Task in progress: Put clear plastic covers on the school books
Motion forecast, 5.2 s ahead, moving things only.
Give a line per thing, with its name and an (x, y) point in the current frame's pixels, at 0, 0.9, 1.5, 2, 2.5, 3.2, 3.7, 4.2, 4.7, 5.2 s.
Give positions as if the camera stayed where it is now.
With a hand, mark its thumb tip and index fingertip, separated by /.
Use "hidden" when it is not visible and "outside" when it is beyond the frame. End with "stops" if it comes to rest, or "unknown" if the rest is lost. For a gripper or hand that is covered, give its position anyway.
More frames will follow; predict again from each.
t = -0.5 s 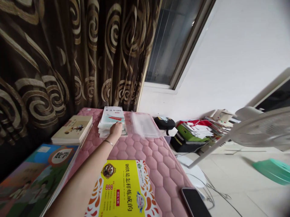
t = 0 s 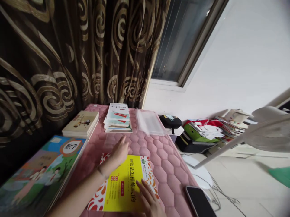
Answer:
clear plastic book cover: (128, 143) (127, 145) (127, 145) (127, 145) (126, 142) (125, 138) (123, 138) (126, 137) stops
left hand: (127, 149)/(128, 146) (101, 209)/(116, 186) (102, 190)/(106, 186) (108, 146)/(106, 147) unknown

